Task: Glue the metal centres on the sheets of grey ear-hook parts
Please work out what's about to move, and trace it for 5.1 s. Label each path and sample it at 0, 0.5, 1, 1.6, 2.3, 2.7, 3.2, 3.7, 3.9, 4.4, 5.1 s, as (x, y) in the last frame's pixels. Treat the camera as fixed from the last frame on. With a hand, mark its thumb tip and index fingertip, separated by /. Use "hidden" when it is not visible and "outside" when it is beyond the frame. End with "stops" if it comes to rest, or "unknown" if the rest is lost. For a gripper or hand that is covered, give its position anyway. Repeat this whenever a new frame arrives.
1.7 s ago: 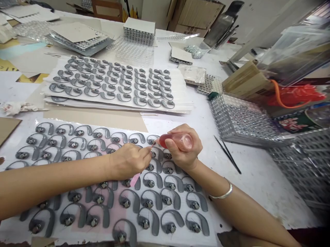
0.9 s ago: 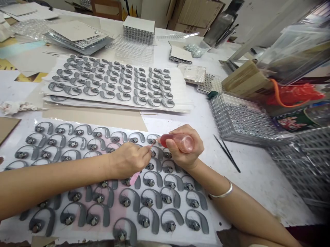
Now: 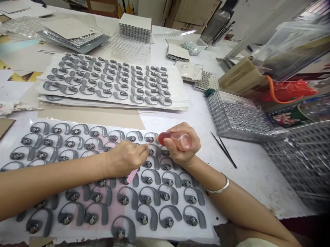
red glue squeeze bottle: (174, 140) (176, 144) (175, 145) (175, 145) (174, 146) (175, 146) (175, 145) (173, 145) (172, 145) (198, 120) (182, 152)
pink tweezers: (135, 172) (135, 168) (135, 165) (135, 164) (134, 151) (133, 148) (132, 148) (131, 141) (131, 140) (130, 145) (127, 187)
left hand: (144, 152)/(147, 152) (143, 152)/(145, 151) (143, 151)/(144, 151) (143, 151)/(143, 151) (144, 148)/(147, 148) (143, 147)/(147, 148) (143, 146)/(147, 147) (143, 143)/(146, 143) (143, 143)/(145, 143) (142, 146)/(146, 143) (141, 166)/(143, 166)
right hand: (164, 139)/(172, 133) (164, 141)/(171, 135) (163, 143)/(170, 138) (164, 144)/(171, 137) (164, 144)/(171, 138) (164, 144)/(172, 137) (164, 143)/(170, 137) (161, 144)/(168, 137) (160, 144)/(167, 138) (221, 99)/(203, 111) (174, 148)/(177, 144)

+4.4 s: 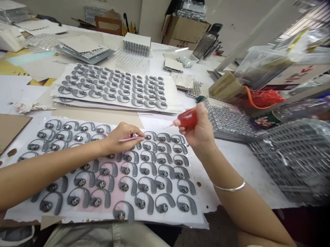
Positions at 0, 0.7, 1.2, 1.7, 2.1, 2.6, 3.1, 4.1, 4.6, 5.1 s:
red glue squeeze bottle: (188, 119) (174, 143) (167, 143) (165, 143) (165, 144) (166, 144) (168, 145) (170, 146) (169, 146) (169, 150)
pink tweezers: (131, 139) (129, 174) (129, 179) (128, 179) (128, 180) (128, 180) (128, 179) (128, 177) (128, 177) (129, 173)
left hand: (142, 140)/(145, 138) (141, 156)/(143, 158) (140, 159)/(142, 159) (140, 160)/(142, 159) (140, 159)/(142, 159) (140, 158)/(142, 159) stops
right hand: (203, 102)/(191, 112) (168, 139)/(171, 136) (161, 141)/(164, 137) (158, 141)/(162, 137) (158, 142)/(162, 138) (158, 141)/(163, 137) (159, 142)/(164, 139) (163, 143)/(167, 141) (161, 144)/(166, 141) (159, 148)/(165, 143)

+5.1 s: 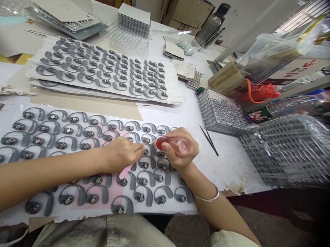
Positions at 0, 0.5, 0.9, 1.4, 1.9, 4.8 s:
red glue squeeze bottle: (173, 145) (172, 145) (170, 146) (168, 147) (168, 146) (199, 164)
pink tweezers: (128, 169) (130, 152) (128, 144) (127, 141) (127, 141) hidden
sheet of grey ear-hook parts: (102, 157) (102, 157) (102, 157) (102, 157) (102, 157) (86, 150)
left hand: (140, 151)/(139, 152) (137, 148)/(142, 149) (138, 145)/(143, 145) stops
right hand: (161, 143)/(168, 137) (160, 143)/(167, 138) (159, 144)/(165, 138) (158, 145)/(163, 138) (156, 146)/(163, 139) (218, 157)/(206, 157)

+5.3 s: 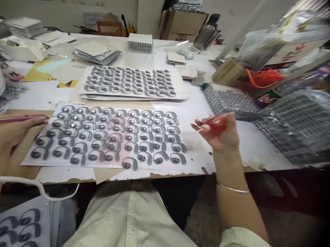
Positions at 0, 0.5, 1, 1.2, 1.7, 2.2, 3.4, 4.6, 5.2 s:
red glue squeeze bottle: (216, 125) (175, 104) (169, 109) (165, 111) (158, 117) (153, 119) (154, 119) (160, 120) (158, 120)
pink tweezers: hidden (120, 130) (134, 145) (133, 146) (133, 150) (133, 152) (133, 151) (132, 149) (132, 149)
right hand: (231, 110)/(213, 119) (182, 88)/(171, 101) (165, 101)/(166, 106) (158, 108)/(159, 112) (148, 117)/(152, 115) (145, 119)/(148, 118) (146, 119)/(149, 120) (153, 119)/(155, 117) (151, 119)/(154, 118)

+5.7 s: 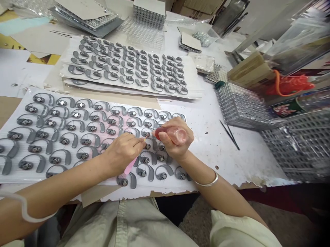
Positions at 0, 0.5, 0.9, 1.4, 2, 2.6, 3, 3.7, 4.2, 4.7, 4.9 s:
red glue squeeze bottle: (171, 135) (172, 137) (171, 136) (171, 139) (170, 140) (169, 140) (169, 140) (168, 140) (167, 140) (170, 137) (215, 115)
pink tweezers: (131, 164) (131, 163) (131, 163) (131, 164) (132, 161) (107, 148) (106, 148) (104, 148) (103, 148) (103, 148) (102, 144)
left hand: (142, 144)/(144, 147) (141, 145)/(143, 146) (143, 145)/(145, 146) (144, 146)/(144, 147) (141, 148)/(144, 149) (119, 138)/(124, 134) (116, 138)/(122, 134) (116, 138)/(122, 134) (116, 138)/(124, 134) (116, 137)/(123, 134) (115, 136)/(120, 131)
right hand: (159, 132)/(164, 135) (159, 134)/(164, 133) (159, 134)/(163, 132) (158, 136)/(162, 132) (157, 136)/(162, 134) (157, 138)/(161, 134) (157, 137)/(160, 135) (157, 139)/(161, 134) (156, 139)/(159, 133) (162, 136)/(163, 131) (241, 103)/(212, 106)

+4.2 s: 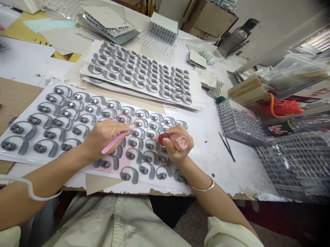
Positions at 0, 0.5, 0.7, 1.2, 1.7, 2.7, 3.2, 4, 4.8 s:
red glue squeeze bottle: (173, 141) (176, 138) (217, 123) (237, 150) (200, 154) (173, 153) (173, 153) (173, 152) (177, 153)
pink tweezers: (115, 141) (115, 141) (114, 137) (133, 168) (133, 178) stops
left hand: (127, 133)/(135, 130) (127, 133)/(134, 130) (126, 131)/(132, 128) (146, 154)/(153, 152) (148, 159)/(152, 159) (147, 158)/(147, 159) stops
right hand: (163, 138)/(166, 134) (170, 137)/(171, 132) (241, 115)/(215, 115) (259, 148)/(238, 140) (196, 152)/(197, 145) (165, 149)/(170, 145) (164, 149)/(170, 146) (166, 149)/(170, 146) (170, 150)/(173, 148)

